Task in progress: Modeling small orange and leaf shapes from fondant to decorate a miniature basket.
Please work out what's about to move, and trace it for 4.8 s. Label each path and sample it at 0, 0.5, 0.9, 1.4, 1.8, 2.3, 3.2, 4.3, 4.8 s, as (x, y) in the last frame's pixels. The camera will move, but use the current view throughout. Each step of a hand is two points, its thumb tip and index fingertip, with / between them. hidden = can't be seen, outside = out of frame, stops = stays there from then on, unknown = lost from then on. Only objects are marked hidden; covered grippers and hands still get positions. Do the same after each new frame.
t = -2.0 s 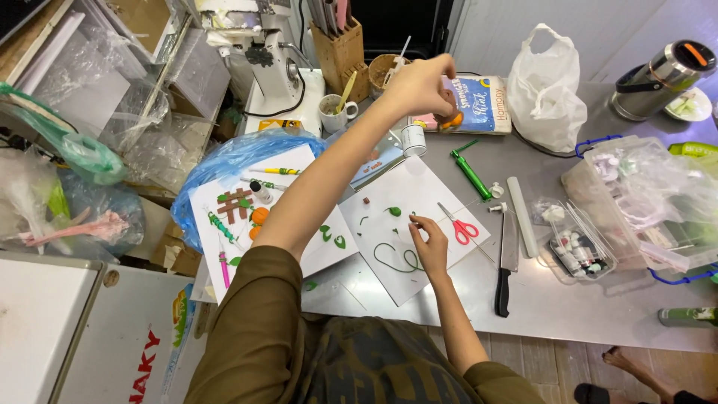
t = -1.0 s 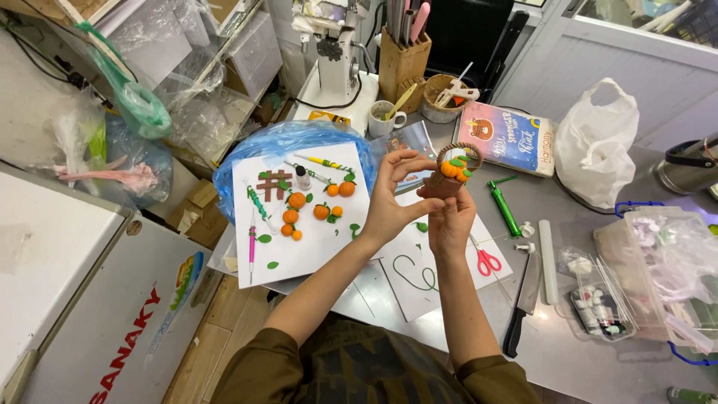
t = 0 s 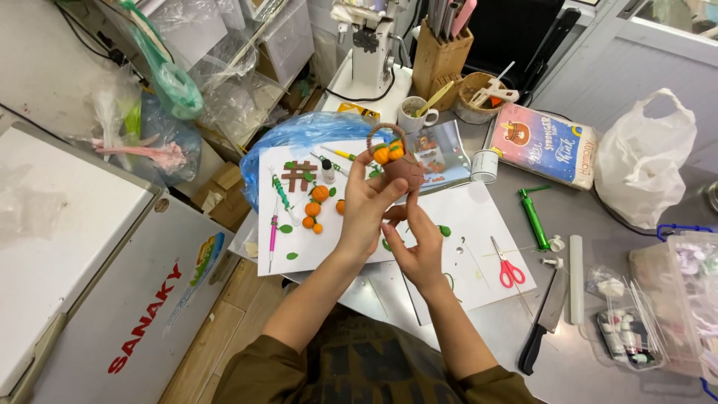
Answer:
miniature brown basket with fondant oranges: (397, 164) (391, 200) (439, 217) (455, 202) (558, 182) (534, 190) (477, 190) (470, 184) (470, 184)
left hand: (403, 181)/(383, 152) (400, 222)/(366, 162) (443, 246)/(416, 171) (453, 233)/(426, 164) (430, 212)/(424, 190) (455, 216)/(430, 225) (362, 296)/(351, 310) (282, 233)/(269, 241) (254, 220)/(254, 220)
right hand: (385, 226)/(412, 184) (409, 245)/(411, 218) (451, 234)/(432, 212) (460, 226)/(444, 198) (555, 203)/(549, 181) (523, 204)/(529, 182) (464, 200)/(481, 188) (359, 201)/(358, 191) (342, 226)/(339, 220)

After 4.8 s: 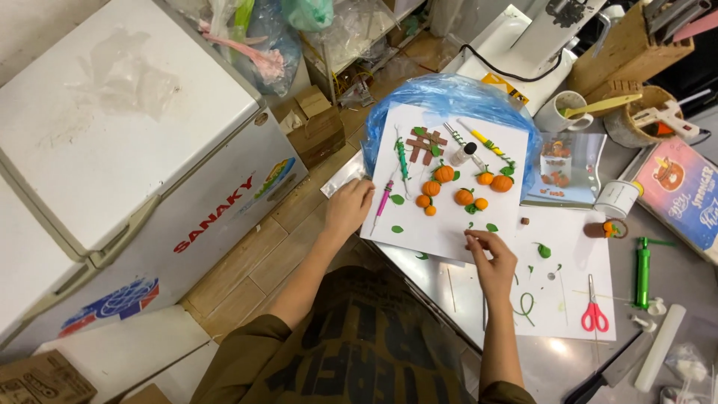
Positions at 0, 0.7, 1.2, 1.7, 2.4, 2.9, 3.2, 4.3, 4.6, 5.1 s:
small fondant orange: (431, 210) (431, 210) (431, 210) (431, 210) (431, 210) (431, 210) (431, 210) (451, 209) (461, 207) (461, 207)
medium fondant orange with leaf: (423, 201) (423, 201) (423, 201) (415, 214) (419, 212) (421, 210) (421, 208) hidden hidden (431, 203)
left hand: (372, 192)/(371, 190) (417, 236)/(420, 207) (425, 214)/(421, 178) (428, 226)/(421, 212) (438, 225)/(439, 204) (434, 219)/(435, 212) (434, 219)/(434, 205) (441, 219)/(452, 210) (454, 221)/(448, 204) (424, 234)/(418, 221)
right hand: (470, 239)/(469, 232) (500, 267)/(502, 261) (514, 279)/(514, 272) (510, 275)/(508, 267) (566, 299)/(565, 291) (568, 309)/(569, 302) (547, 291)/(549, 284) (521, 284)/(522, 275) (512, 277)/(516, 266) (490, 250)/(497, 240)

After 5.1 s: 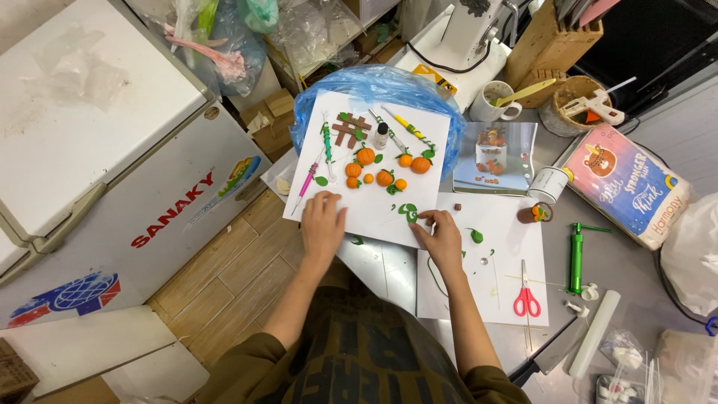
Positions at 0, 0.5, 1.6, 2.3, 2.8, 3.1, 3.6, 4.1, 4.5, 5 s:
small fondant orange with leaf: (401, 184) (401, 184) (407, 194) (364, 191) stops
left hand: (344, 210)/(337, 198) (393, 198)/(387, 195) (382, 200)/(385, 181) (368, 198)/(361, 185) (359, 199)/(354, 183) (358, 199)/(365, 189) (354, 195)/(352, 189) stops
right hand: (412, 226)/(420, 217) (411, 225)/(419, 220) (408, 201)/(405, 189) (408, 218)/(403, 210) (414, 225)/(411, 219) (391, 219)/(391, 210) (353, 202)/(362, 191) stops

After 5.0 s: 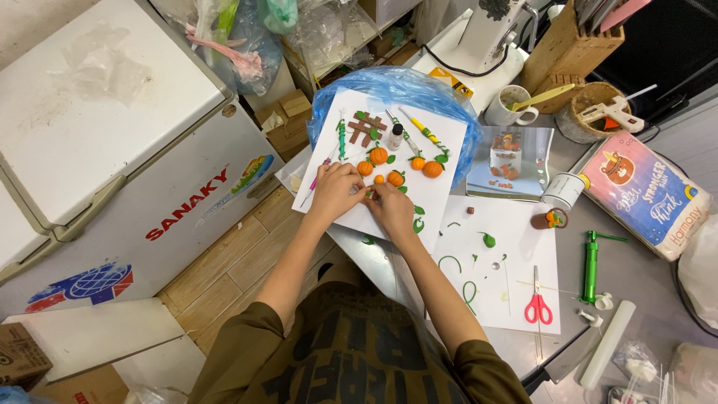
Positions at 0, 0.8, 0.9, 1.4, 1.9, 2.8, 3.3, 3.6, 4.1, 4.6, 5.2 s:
small fondant orange with leaf: (369, 194) (368, 196) (368, 195) (366, 196) (365, 194) (362, 198) (376, 183) (385, 174) (401, 158) stops
left hand: (366, 191)/(360, 191) (366, 193)/(361, 189) (367, 193)/(361, 189) (367, 193)/(362, 190) (367, 182)/(362, 181) (362, 193)/(357, 190) (348, 194)/(343, 178) (334, 214)/(330, 200) (335, 206)/(335, 197) (404, 209)/(398, 202) (373, 194)/(370, 195)
right hand: (362, 200)/(369, 191) (361, 201)/(368, 192) (361, 201)/(368, 192) (362, 202)/(368, 193) (361, 200)/(371, 193) (360, 202)/(367, 195) (398, 165)/(403, 155) (402, 162)/(410, 152) (430, 197)/(433, 188) (416, 210)/(425, 202) (423, 192)/(434, 189)

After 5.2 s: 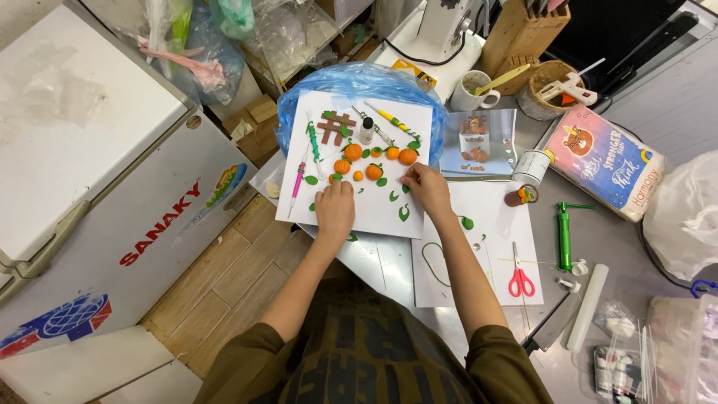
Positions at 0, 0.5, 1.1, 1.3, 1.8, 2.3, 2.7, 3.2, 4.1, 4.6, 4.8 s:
small fondant orange: (358, 175) (358, 175) (358, 175) (358, 175) (352, 178) (375, 193) (395, 229) (398, 237) (402, 249) (410, 258) (413, 258)
left hand: (350, 193)/(348, 194) (381, 213)/(374, 212) (329, 214)/(327, 213) (338, 215)/(338, 213) (351, 183)/(348, 178) (377, 201)/(375, 183) (396, 238)/(390, 222) (398, 244)/(394, 229) (406, 255)/(398, 236) (413, 261)/(427, 232) (417, 264)/(429, 234)
right hand: (399, 185)/(410, 182) (401, 207)/(405, 202) (419, 197)/(413, 194) (415, 199)/(415, 195) (399, 208)/(403, 206) (416, 209)/(417, 203) (416, 225)/(420, 215) (416, 228)/(419, 220) (416, 237)/(435, 213) (419, 251)/(427, 210) (423, 254)/(432, 211)

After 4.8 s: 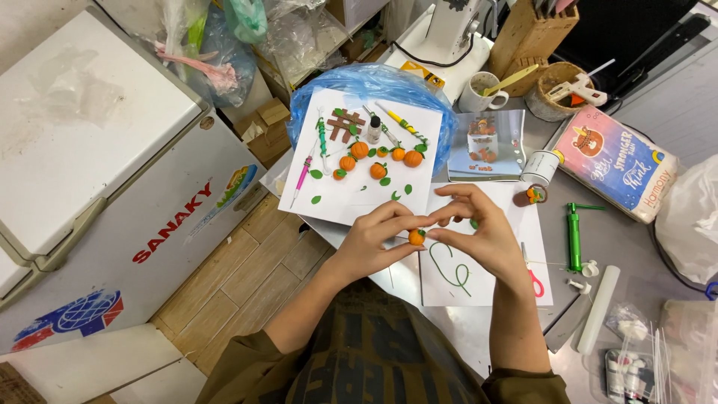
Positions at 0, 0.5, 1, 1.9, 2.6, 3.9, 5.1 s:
pink-handled scissors: (532, 277) (531, 278) (527, 285) (484, 270) (476, 263) (476, 255) (467, 259)
small fondant orange: (416, 237) (430, 232) (439, 232) (426, 240) (423, 243) (415, 236) (417, 239)
left hand: (422, 249)/(433, 218) (437, 248)/(446, 216) (446, 248)/(454, 214) (428, 254)/(445, 225) (423, 257)/(442, 229) (414, 243)/(413, 233) (416, 246)/(416, 237)
right hand: (428, 239)/(437, 198) (534, 288)/(539, 281) (528, 298)/(534, 291) (497, 294)/(481, 254) (491, 280)/(471, 250) (490, 272)/(473, 242) (480, 274)/(463, 248)

